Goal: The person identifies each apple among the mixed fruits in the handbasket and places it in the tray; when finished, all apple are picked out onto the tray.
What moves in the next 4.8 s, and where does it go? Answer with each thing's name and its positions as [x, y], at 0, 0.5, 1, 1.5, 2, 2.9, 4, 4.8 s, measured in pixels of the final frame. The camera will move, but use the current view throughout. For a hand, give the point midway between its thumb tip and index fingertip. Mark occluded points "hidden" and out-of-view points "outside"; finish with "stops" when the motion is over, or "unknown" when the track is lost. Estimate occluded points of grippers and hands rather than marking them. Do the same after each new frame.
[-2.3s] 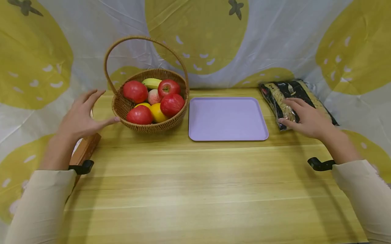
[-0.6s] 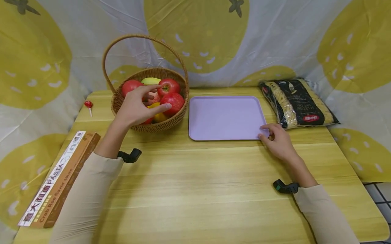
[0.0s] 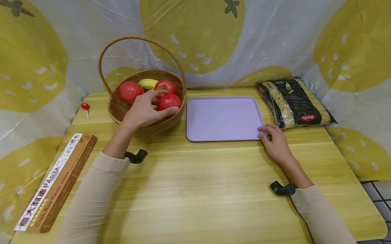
red apple: [170, 104] [170, 104] [170, 104] [169, 104] [167, 101] [209, 110] [205, 103] [205, 103]
left hand: [167, 100] [168, 98] [169, 99] [168, 100] [168, 99] [211, 109] [202, 101] [198, 106]

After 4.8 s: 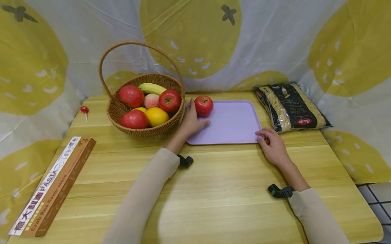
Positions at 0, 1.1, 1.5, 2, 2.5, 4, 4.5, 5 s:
red apple: [170, 101] [170, 101] [170, 101] [170, 101] [170, 100] [170, 99] [166, 95] [187, 92]
left hand: [197, 109] [180, 106] [167, 96] [165, 95] [167, 96] [168, 97] [165, 91] [186, 88]

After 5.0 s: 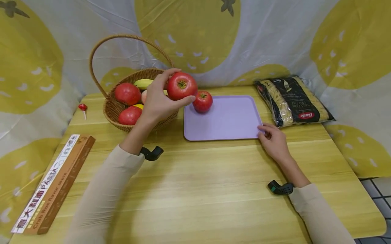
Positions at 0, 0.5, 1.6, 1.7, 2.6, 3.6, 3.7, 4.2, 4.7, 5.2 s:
red apple: [182, 87] [212, 93] [229, 101] stops
left hand: [183, 83] [211, 89] [225, 97] [225, 98] [222, 103] [179, 101] [168, 98] [135, 88] [129, 88] [129, 87]

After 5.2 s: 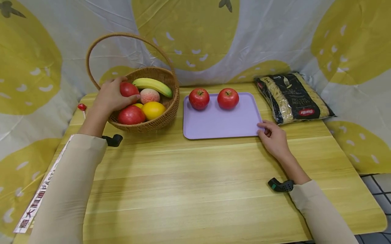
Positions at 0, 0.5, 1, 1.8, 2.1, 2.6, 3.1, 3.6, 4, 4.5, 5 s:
red apple: [127, 91] [128, 93] [130, 92] [147, 91] [164, 94] [198, 105] [205, 115] [202, 117] stops
left hand: [127, 86] [127, 90] [129, 91] [146, 88] [166, 91] [199, 105] [204, 115] [201, 117] [201, 117] [201, 116] [184, 113]

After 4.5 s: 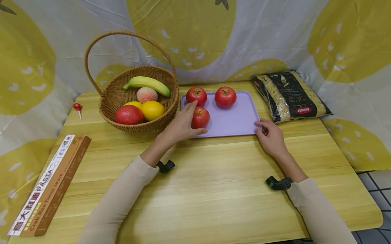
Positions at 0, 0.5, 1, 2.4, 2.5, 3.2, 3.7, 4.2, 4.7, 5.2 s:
red apple: [129, 115] [129, 115] [129, 115] [130, 114] [131, 113] [133, 114] [134, 113] [135, 111] [134, 105] [138, 99]
left hand: [198, 115] [181, 112] [133, 103] [133, 109] [134, 110] [135, 112] [135, 111] [135, 111] [137, 105] [142, 97]

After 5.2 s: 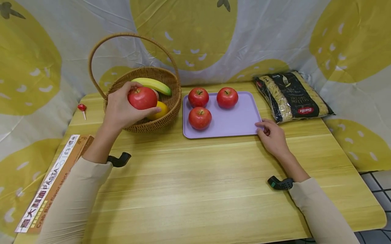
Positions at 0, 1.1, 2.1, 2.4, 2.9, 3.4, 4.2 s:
red apple: [142, 99] [202, 104] [233, 114] stops
left hand: [145, 97] [204, 104] [234, 112] [234, 114] [234, 116] [234, 116] [229, 114]

